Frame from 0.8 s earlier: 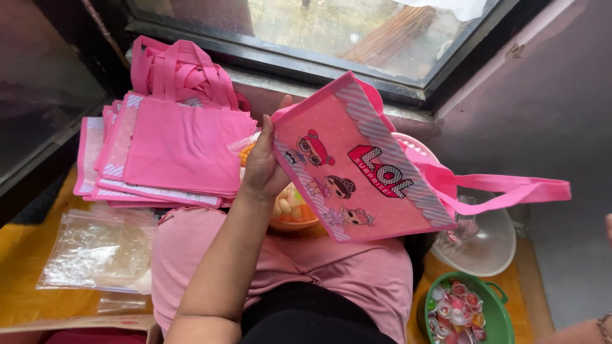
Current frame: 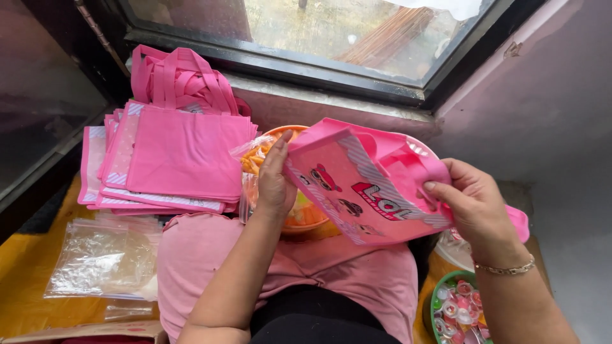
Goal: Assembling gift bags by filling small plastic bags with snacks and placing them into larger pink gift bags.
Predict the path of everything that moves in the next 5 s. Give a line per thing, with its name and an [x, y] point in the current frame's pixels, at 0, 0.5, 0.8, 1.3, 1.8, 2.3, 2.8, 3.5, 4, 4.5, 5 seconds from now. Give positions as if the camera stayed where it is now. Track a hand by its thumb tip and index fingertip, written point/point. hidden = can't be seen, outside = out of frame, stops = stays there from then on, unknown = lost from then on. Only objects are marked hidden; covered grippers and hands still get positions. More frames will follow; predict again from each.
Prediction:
pink LOL Surprise gift bag: [368, 186] [378, 201] [395, 184] [390, 177] [393, 170] [403, 167] [406, 160] [411, 169] [425, 169] [410, 171] [408, 170]
left hand: [285, 144]/[288, 132] [368, 200]/[374, 188] [365, 174]/[377, 171] [368, 154]/[339, 162] [336, 163]/[343, 161] [337, 158]/[350, 124] [363, 178]/[353, 146] [355, 165]/[375, 142] [400, 147]/[412, 142] [378, 131]/[382, 133] [384, 132]/[390, 129]
right hand: [425, 185]/[424, 179] [412, 201]/[415, 184] [413, 194]/[416, 158] [425, 189]/[424, 168] [428, 200]/[424, 173] [447, 207]/[440, 180] [506, 183]/[509, 184] [431, 217]/[450, 213] [416, 207]/[407, 205] [414, 210]/[411, 207] [412, 210]/[409, 206]

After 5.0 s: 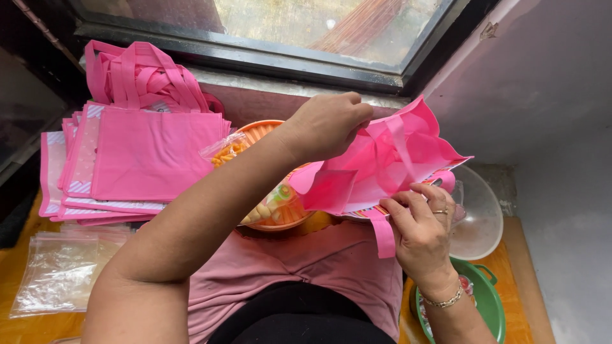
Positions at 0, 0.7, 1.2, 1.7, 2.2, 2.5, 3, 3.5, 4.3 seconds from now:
pink LOL Surprise gift bag: [382, 164] [368, 162] [376, 173] [378, 176] [378, 164] [396, 170] [385, 178] [409, 166] [391, 190]
left hand: [357, 125]/[363, 122] [328, 127]/[323, 81] [383, 203]/[365, 193] [382, 203]/[391, 177] [285, 72]/[273, 68] [375, 124]/[390, 106] [351, 143]/[351, 147] [323, 80]/[335, 69] [359, 163]/[328, 145]
right hand: [386, 207]/[384, 202] [389, 204]/[377, 218] [372, 204]/[360, 211] [372, 203]/[364, 214] [404, 212]/[394, 214] [400, 204]/[389, 204] [414, 219]/[407, 213] [435, 216]/[432, 206] [406, 233]/[406, 223]

